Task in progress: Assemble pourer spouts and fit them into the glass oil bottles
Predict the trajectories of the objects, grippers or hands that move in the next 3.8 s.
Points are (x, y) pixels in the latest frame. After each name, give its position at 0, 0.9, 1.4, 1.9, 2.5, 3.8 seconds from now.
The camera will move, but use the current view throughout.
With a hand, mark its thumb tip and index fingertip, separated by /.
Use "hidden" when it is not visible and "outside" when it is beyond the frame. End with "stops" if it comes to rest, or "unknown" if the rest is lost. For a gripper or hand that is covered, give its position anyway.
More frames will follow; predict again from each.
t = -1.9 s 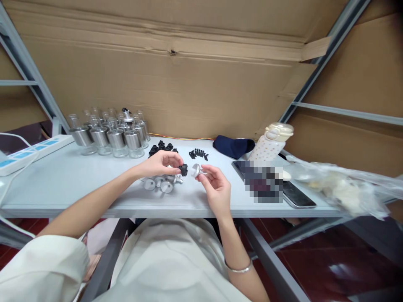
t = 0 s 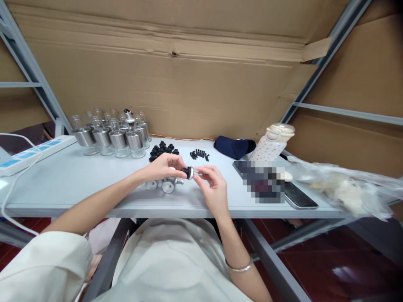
black rubber stopper: (188, 173) (192, 174) (190, 177) (189, 180) stops
silver pourer spout: (193, 173) (190, 171) (188, 172) hidden hidden (178, 182)
left hand: (187, 178)/(182, 173) (189, 176)/(189, 171) (190, 179)/(188, 172) (188, 184)/(187, 176) (183, 185)/(183, 179) (184, 185)/(188, 178)
right hand: (195, 176)/(196, 172) (194, 178)/(193, 171) (192, 181)/(190, 172) (190, 185)/(191, 177) (188, 187)/(190, 181) (185, 186)/(190, 176)

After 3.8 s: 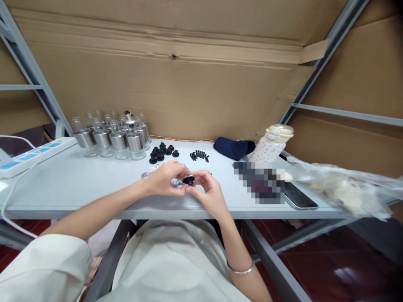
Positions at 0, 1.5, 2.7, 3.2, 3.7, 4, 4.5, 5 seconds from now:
black rubber stopper: (189, 180) (194, 178) (189, 169) (189, 173) (186, 169) stops
silver pourer spout: (178, 183) (192, 171) (189, 163) (189, 166) (189, 163) stops
black spout lever cap: (207, 159) (207, 159) (207, 159) (207, 158) (201, 145) (193, 153) stops
left hand: (184, 186)/(188, 179) (187, 178)/(197, 173) (183, 169)/(190, 165) (186, 177)/(190, 168) (184, 172)/(192, 166) stops
right hand: (186, 187)/(190, 177) (195, 181)/(195, 172) (212, 155)/(208, 153) (209, 159)/(208, 156) (203, 145)/(208, 143) (195, 152)/(197, 150) (192, 154)/(192, 150) (191, 155)/(191, 153)

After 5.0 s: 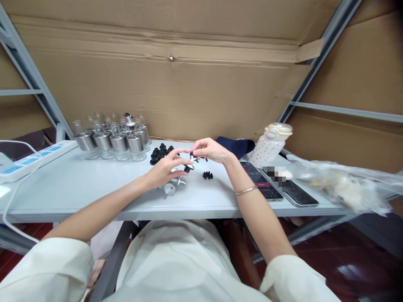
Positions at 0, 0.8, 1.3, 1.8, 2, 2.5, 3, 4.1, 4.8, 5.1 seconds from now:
black rubber stopper: (187, 169) (187, 169) (187, 171) (187, 171) (187, 171) (188, 168) (184, 162) (182, 165) (178, 167) (177, 168)
silver pourer spout: (190, 163) (190, 162) (191, 164) (191, 163) (191, 163) (190, 162) (185, 155) (181, 159) (180, 162) (180, 162)
black spout lever cap: (193, 155) (194, 154) (196, 156) (195, 156) (195, 157) (199, 156) (196, 144) (188, 151) (188, 153) (185, 154)
left hand: (186, 172)/(192, 166) (187, 173)/(189, 162) (187, 173)/(189, 165) (186, 173)/(190, 165) (186, 174)/(190, 165) (188, 176)/(190, 166) (184, 167)/(188, 159) (182, 157)/(181, 150) (183, 159)/(179, 151) (183, 160)/(179, 150)
right hand: (192, 155)/(191, 153) (198, 155)/(189, 157) (199, 160)/(190, 159) (199, 159)/(191, 160) (199, 160)/(191, 160) (191, 169)/(186, 165) (193, 144)/(191, 149) (188, 154)/(187, 151) (186, 153)/(185, 150) (183, 153)/(184, 150)

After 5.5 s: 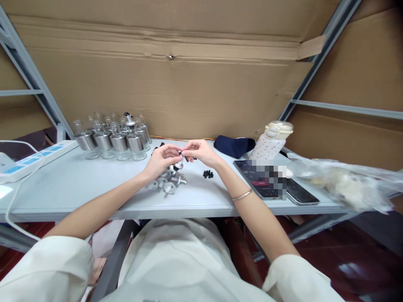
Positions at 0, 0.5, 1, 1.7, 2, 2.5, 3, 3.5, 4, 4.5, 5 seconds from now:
black spout lever cap: (183, 155) (183, 155) (184, 157) (182, 154) (184, 156) (184, 154) (183, 155) (183, 155) (185, 156) (186, 160) (207, 158)
right hand: (181, 154)/(184, 153) (183, 153)/(183, 152) (182, 154)/(186, 153) (183, 159)/(183, 155) (186, 159)/(183, 155) (185, 156)/(178, 157) (182, 157)/(178, 162) (183, 158)/(177, 161) (184, 160)/(178, 161) (189, 162)/(177, 162) (179, 165)/(174, 160)

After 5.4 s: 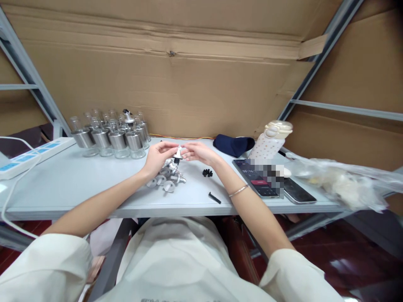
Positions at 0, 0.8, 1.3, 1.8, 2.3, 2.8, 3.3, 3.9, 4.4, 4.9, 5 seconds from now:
black rubber stopper: (177, 160) (177, 165) (178, 166) (181, 170) (182, 172) (179, 170) (184, 164) (191, 161) stops
silver pourer spout: (178, 154) (179, 159) (179, 160) (182, 163) (183, 165) (180, 163) (183, 158) (188, 157) stops
black spout lever cap: (215, 198) (191, 156) (185, 142) (183, 153) (184, 155) (181, 153) (182, 147) (181, 149) stops
left hand: (180, 149)/(177, 147) (184, 155)/(179, 150) (183, 155)/(176, 145) (185, 158)/(178, 150) (187, 159)/(180, 155) (182, 155)/(176, 154) (180, 152)/(174, 150) (182, 154)/(179, 150) (184, 158)/(177, 155) stops
right hand: (185, 146)/(183, 147) (195, 157)/(188, 159) (185, 143)/(185, 140) (181, 153)/(180, 152) (183, 155)/(183, 154) (183, 154)/(180, 159) (181, 147)/(178, 157) (182, 146)/(186, 159) (178, 144)/(184, 157) (186, 135)/(186, 158) (188, 134)/(187, 158)

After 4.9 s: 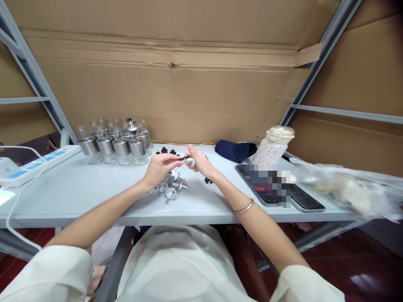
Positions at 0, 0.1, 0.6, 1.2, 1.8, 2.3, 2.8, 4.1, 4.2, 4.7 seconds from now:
black rubber stopper: (191, 165) (191, 165) hidden hidden hidden hidden (197, 158) (201, 158) (199, 160) (199, 161)
silver pourer spout: (190, 162) (189, 161) (189, 165) (189, 166) (191, 160) (195, 154) (198, 148) (204, 151) (201, 153) (201, 153)
black spout lever cap: (183, 158) (183, 158) (182, 162) (183, 162) (184, 161) (189, 151) (195, 142) (207, 139) (204, 140) (204, 142)
glass oil bottle with steel sleeve: (122, 148) (122, 148) (122, 148) (122, 148) (122, 148) (121, 148) (113, 140) (198, 189) stops
left hand: (184, 163)/(182, 161) (183, 163)/(182, 161) (186, 168)/(183, 166) (186, 168)/(184, 167) (179, 165)/(183, 155) (125, 134)/(115, 123) (128, 122)/(107, 108) (208, 171)/(194, 145) stops
right hand: (187, 143)/(188, 165) (189, 142)/(189, 165) (182, 156)/(189, 166) (183, 154)/(187, 164) (176, 163)/(185, 164) (183, 156)/(189, 159) (191, 144)/(189, 159) (200, 144)/(198, 148) (197, 146)/(197, 148) (202, 152)/(197, 152)

